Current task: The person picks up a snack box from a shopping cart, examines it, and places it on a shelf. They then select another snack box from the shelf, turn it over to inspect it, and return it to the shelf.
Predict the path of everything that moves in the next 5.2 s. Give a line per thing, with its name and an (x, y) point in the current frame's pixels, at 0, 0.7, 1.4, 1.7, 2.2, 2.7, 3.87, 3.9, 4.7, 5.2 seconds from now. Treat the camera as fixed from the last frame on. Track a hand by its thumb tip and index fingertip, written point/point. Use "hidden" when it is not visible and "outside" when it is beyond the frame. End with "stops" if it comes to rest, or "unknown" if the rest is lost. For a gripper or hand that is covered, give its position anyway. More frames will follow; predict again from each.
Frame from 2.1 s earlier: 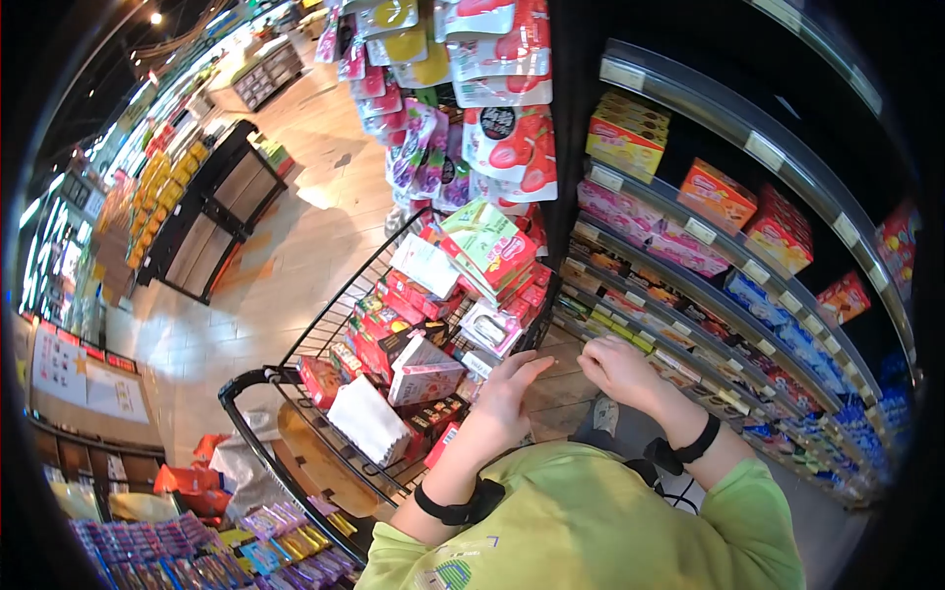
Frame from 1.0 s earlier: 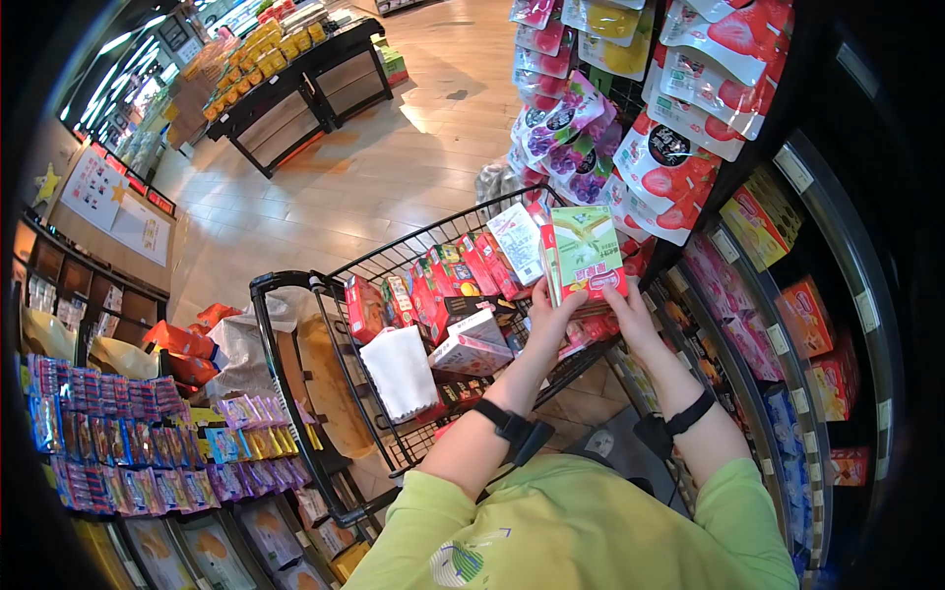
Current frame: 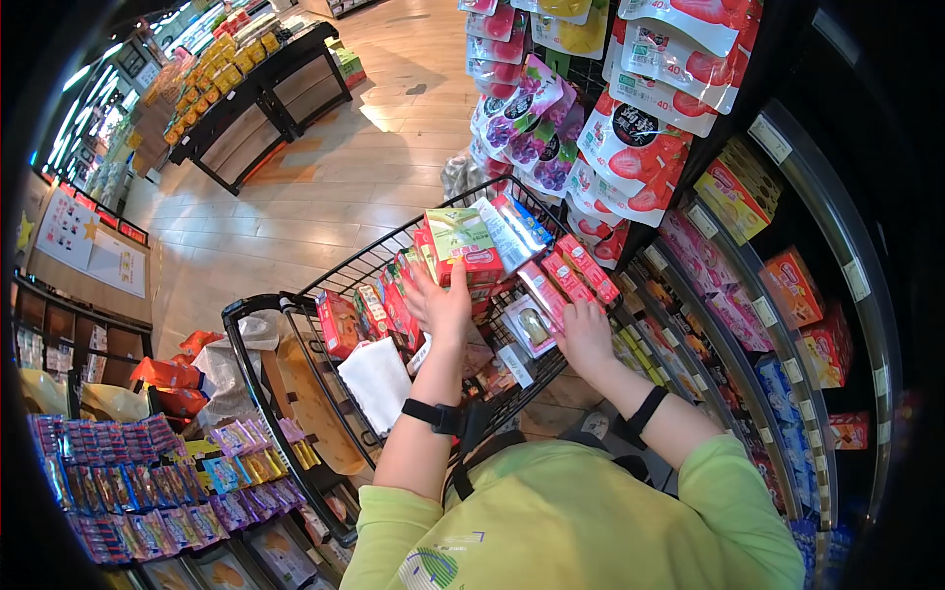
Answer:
stack of green and red snack boxes: (461, 248) (474, 233) (483, 243) stops
yellow and red cartoon wafer box: (543, 294) (591, 317) (658, 336) (669, 370) (656, 399) (647, 400) stops
left hand: (462, 264)/(413, 264) (481, 254)/(459, 231) (612, 353)/(618, 314) (606, 338)/(629, 350) (603, 325)/(645, 350) (598, 325)/(636, 352) (600, 331)/(640, 361) (600, 331)/(640, 361) (598, 329)/(633, 345) (595, 334)/(635, 354)
right hand: (560, 335)/(569, 315) (621, 324)/(627, 301) (676, 415)/(694, 401) (681, 432)/(726, 373) (671, 447)/(706, 412) (665, 449)/(701, 413) (657, 457)/(695, 420) (657, 457)/(695, 421) (672, 450)/(704, 414) (663, 457)/(699, 419)

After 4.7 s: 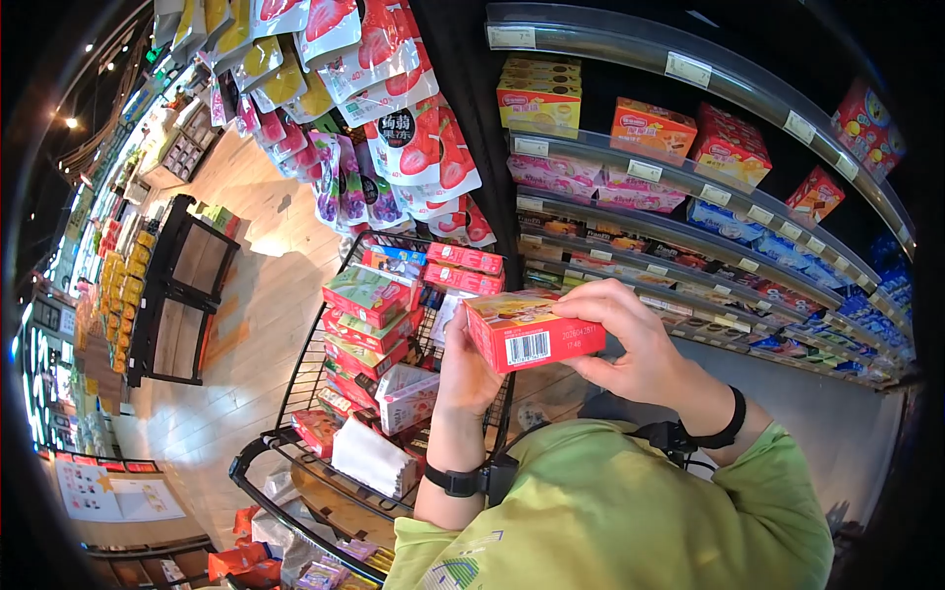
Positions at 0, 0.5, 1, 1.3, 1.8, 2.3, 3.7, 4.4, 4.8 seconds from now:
yellow and red cartoon wafer box: (532, 330) (527, 336) (523, 338) (528, 335) (535, 328) (622, 274) (719, 232) (741, 265) (745, 263)
red and yellow wafer box: (729, 159) (729, 159) (729, 159) (729, 159) (729, 159) (729, 159) (755, 169) (748, 206) (754, 202)
left hand: (453, 305)/(502, 294) (453, 311)/(506, 300) (456, 312)/(507, 300) (464, 307)/(513, 297) (474, 300)/(522, 294) (591, 304)/(562, 240) (714, 254)/(711, 221) (723, 272)/(717, 245) (725, 264)/(712, 229)
right hand: (572, 359)/(559, 309) (559, 372)/(544, 319) (555, 378)/(538, 322) (559, 375)/(548, 317) (568, 364)/(557, 307) (647, 294)/(644, 243) (784, 187)/(786, 158) (769, 160)/(737, 169) (771, 160)/(740, 169)

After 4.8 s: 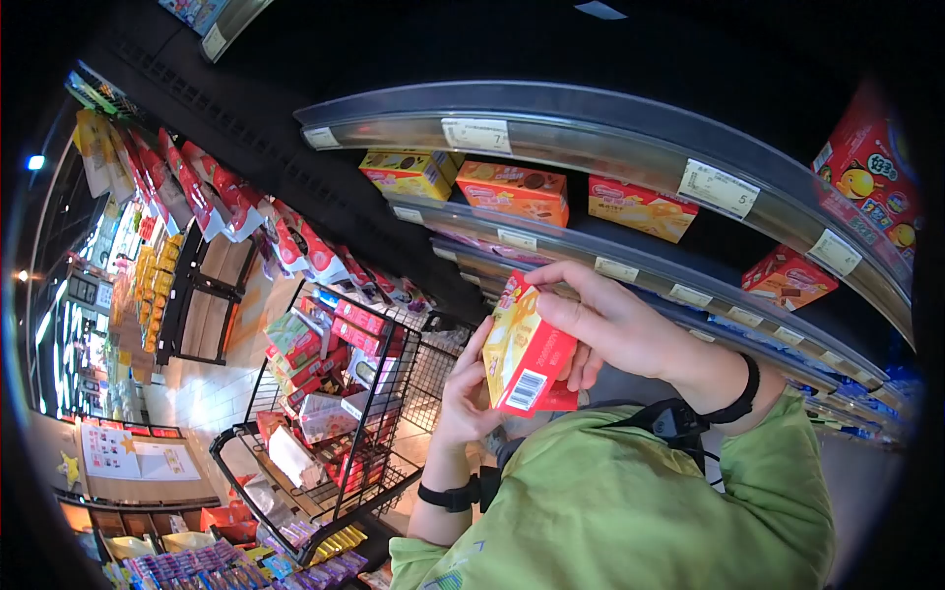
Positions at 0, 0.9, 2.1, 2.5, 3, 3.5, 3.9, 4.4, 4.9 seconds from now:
yellow and red cartoon wafer box: (558, 398) (537, 369) (530, 371) (544, 351) (557, 322) (580, 326) (581, 334) (590, 336) (591, 333)
red and yellow wafer box: (527, 348) (632, 219) (709, 236) (721, 237) (732, 247) stops
row of red and yellow wafer boxes: (641, 208) hidden (710, 210) (711, 210) (738, 222) stops
left hand: (519, 397)/(513, 352) (531, 386)/(518, 351) (522, 394)/(509, 355) (533, 376)/(527, 350) (537, 379)/(537, 371) (501, 334)/(501, 298) (503, 339)/(505, 307) (522, 338)/(526, 315) (522, 344)/(524, 319)
right hand: (544, 297)/(536, 287) (670, 250)/(671, 205) (695, 237)/(707, 185) (689, 249)/(705, 194) (597, 324)/(578, 309) (615, 326)/(600, 292) (616, 325)/(601, 297) (622, 314)/(608, 302) (616, 309)/(602, 298)

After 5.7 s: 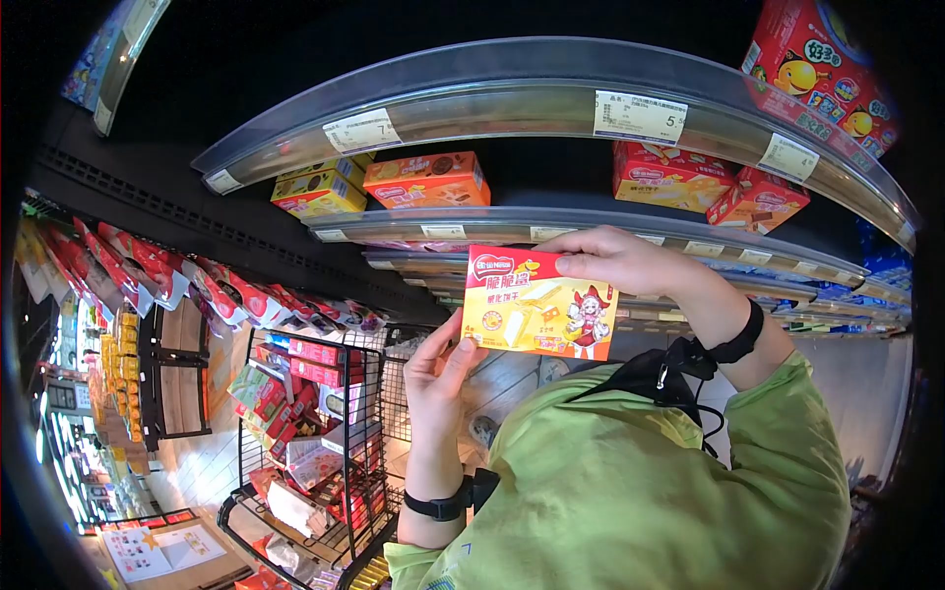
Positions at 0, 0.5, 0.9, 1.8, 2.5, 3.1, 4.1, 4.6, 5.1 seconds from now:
yellow and red cartoon wafer box: (539, 302) (548, 224) (529, 167) (552, 161) stops
yellow and red cartoon wafer box: (317, 372) (317, 372) (317, 372) (317, 372) (310, 371) (289, 402) (291, 435) (288, 453) (300, 453)
left hand: (467, 342)/(459, 312) (460, 337)/(457, 313) (454, 345)/(456, 324) (408, 385)/(407, 369) (281, 492)/(281, 482) (276, 464)/(238, 440) (292, 460)/(261, 443) (287, 466)/(253, 436) (297, 457)/(276, 433)
right hand: (555, 266)/(538, 258) (580, 218)/(560, 175) (566, 178)/(543, 133) (444, 321)/(428, 322) (330, 396)/(312, 373) (276, 409)/(293, 397) (255, 460)/(279, 410) (273, 480)/(245, 459) (283, 476)/(254, 456)

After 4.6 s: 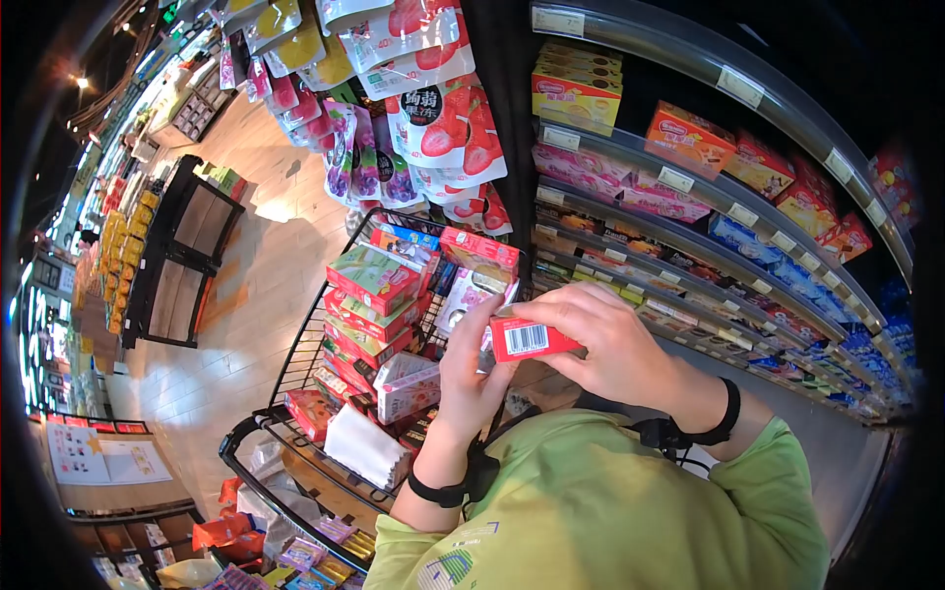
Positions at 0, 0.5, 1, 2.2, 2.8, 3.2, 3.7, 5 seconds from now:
yellow and red cartoon wafer box: (532, 333) (551, 334) (626, 315) (729, 254) (746, 266) (746, 261) (744, 244) (782, 195)
left hand: (522, 353)/(483, 298) (537, 342)/(525, 301) (619, 327)/(614, 284) (690, 245)/(679, 225) (733, 229)/(737, 240) (731, 228)/(733, 236) (718, 214)/(707, 195) (757, 211)/(754, 173)
right hand: (546, 358)/(526, 314) (572, 350)/(559, 306) (654, 333)/(663, 282) (776, 265)/(766, 224) (788, 268)/(782, 217) (789, 260)/(780, 211) (791, 235)/(766, 217) (804, 213)/(806, 183)

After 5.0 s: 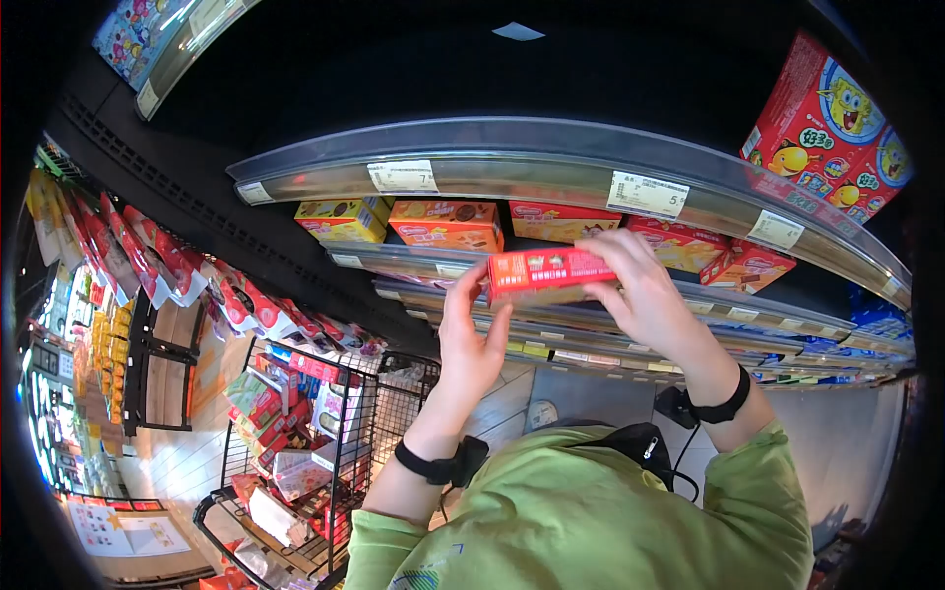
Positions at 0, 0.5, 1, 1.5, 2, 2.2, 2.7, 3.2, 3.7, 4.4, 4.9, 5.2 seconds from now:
yellow and red cartoon wafer box: (555, 274) (553, 233) (549, 228) (555, 221) (551, 213) stops
yellow and red cartoon wafer box: (314, 369) (314, 369) (314, 369) (314, 369) (314, 369) (314, 369) (313, 372) (295, 385) (290, 422) (283, 420) stops
left hand: (507, 313)/(480, 271) (525, 301)/(523, 271) (551, 295)/(557, 254) (571, 275)/(561, 233) (469, 391)/(467, 366) (386, 428)/(385, 419) (305, 487)/(302, 479) (279, 468)/(275, 458) (261, 448)/(257, 421) (250, 450)/(241, 412) stops
right hand: (589, 295)/(582, 249) (587, 249)/(585, 208) (578, 234)/(571, 193) (586, 217)/(580, 192) (476, 305)/(466, 292) (394, 365)/(391, 359) (330, 395)/(319, 368) (303, 391)/(295, 373) (283, 424)/(287, 397) (316, 441)/(281, 429) (289, 435)/(290, 382) (285, 432)/(286, 377)

